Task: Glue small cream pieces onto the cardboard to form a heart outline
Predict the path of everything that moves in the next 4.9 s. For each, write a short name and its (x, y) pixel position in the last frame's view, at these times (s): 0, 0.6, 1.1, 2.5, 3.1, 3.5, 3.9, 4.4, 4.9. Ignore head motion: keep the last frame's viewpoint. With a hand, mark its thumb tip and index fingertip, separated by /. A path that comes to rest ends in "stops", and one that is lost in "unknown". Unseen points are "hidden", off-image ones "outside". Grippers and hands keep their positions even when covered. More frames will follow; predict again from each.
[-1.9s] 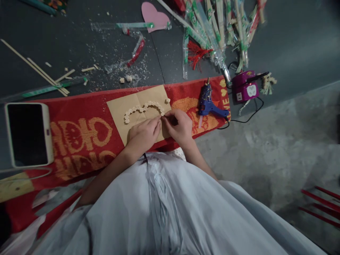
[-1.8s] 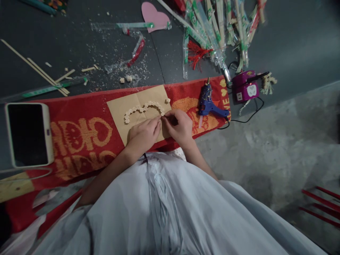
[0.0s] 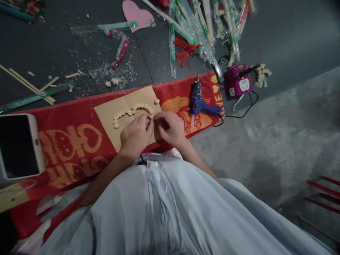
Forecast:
blue hot glue gun: (198, 101) (197, 101) (211, 90) (186, 113) (187, 113) (187, 114) stops
small cream piece: (151, 117) (151, 117) (151, 116) (150, 115) (147, 115) (144, 118) (147, 119) (150, 118) (150, 118)
right hand: (158, 122)/(153, 121) (204, 113)/(206, 97) (210, 103)/(212, 90) (188, 124)/(186, 131) (190, 123)/(188, 131) (189, 126)/(185, 136) stops

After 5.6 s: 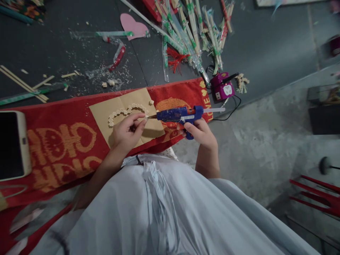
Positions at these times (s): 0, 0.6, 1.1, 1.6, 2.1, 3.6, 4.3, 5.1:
blue hot glue gun: (180, 115) (180, 115) (180, 115) (180, 115) (180, 115) (201, 98) (191, 104) (191, 104)
right hand: (181, 123)/(181, 133) (182, 124)/(180, 132) (182, 123)/(180, 131) (183, 123)/(181, 132) (182, 123)/(181, 132) (199, 109)/(200, 102) (156, 105)/(150, 108) (152, 110)/(148, 114)

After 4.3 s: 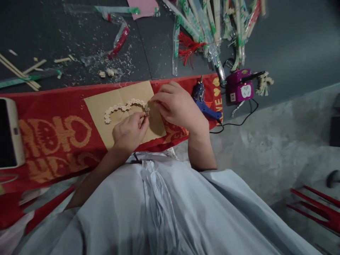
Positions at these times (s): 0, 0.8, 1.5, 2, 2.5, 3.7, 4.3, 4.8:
right hand: (158, 103)/(151, 106) (154, 108)/(149, 112) (154, 108)/(148, 111) (154, 109)/(149, 112) (152, 109)/(146, 109) (150, 113)/(145, 114) (153, 110)/(146, 111) (151, 111)/(146, 111)

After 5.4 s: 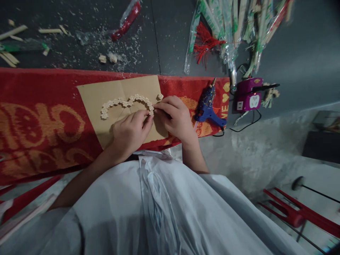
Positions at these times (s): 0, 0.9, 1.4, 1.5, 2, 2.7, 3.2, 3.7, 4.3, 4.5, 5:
partial heart outline of cream pieces: (126, 103) (147, 99) (148, 99) (147, 99) (148, 98) (127, 102) (128, 103) (129, 105) (127, 101) stops
left hand: (150, 117)/(147, 115) (149, 101)/(147, 98) (149, 101)/(149, 102) (149, 101)/(149, 102) (150, 99)/(150, 100) (96, 110)/(95, 100) (101, 118)/(105, 112) (101, 121)/(105, 113) (96, 117)/(102, 111) (95, 117)/(102, 111) (92, 121)/(100, 115)
right hand: (157, 110)/(151, 109) (149, 116)/(151, 108) (150, 115)/(151, 108) (150, 115)/(151, 108) (149, 115)/(151, 108) (151, 116)/(151, 109) (150, 116)/(151, 109) (150, 116)/(151, 108) (155, 120)/(155, 109) (161, 123)/(159, 119) (161, 129)/(162, 130)

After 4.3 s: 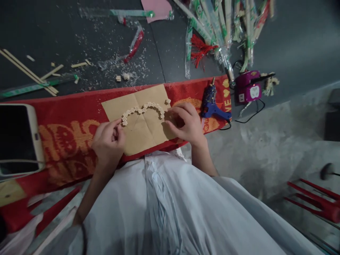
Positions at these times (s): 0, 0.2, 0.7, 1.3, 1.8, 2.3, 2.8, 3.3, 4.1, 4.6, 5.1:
small cream piece: (118, 78) (118, 78) (118, 78) (118, 78) (118, 78) (119, 72) (120, 66) (121, 68) (120, 69) (121, 69) (120, 72)
left hand: (118, 126)/(121, 121) (117, 126)/(121, 120) (117, 129)/(121, 123) (115, 136)/(120, 129) (111, 110)/(116, 103) (110, 81)/(114, 77) (117, 70)/(119, 68) (121, 71)/(125, 76) (119, 71)/(125, 78) (119, 70)/(124, 72) (118, 71)/(127, 78)
right hand: (167, 121)/(166, 112) (173, 123)/(170, 120) (174, 128)/(174, 130) (171, 121)/(172, 124) (163, 95)/(158, 92) (129, 81)/(128, 73) (124, 68)/(123, 68) (123, 73)/(122, 72) (131, 74)/(128, 80) (137, 71)/(136, 78) (145, 53)/(138, 56)

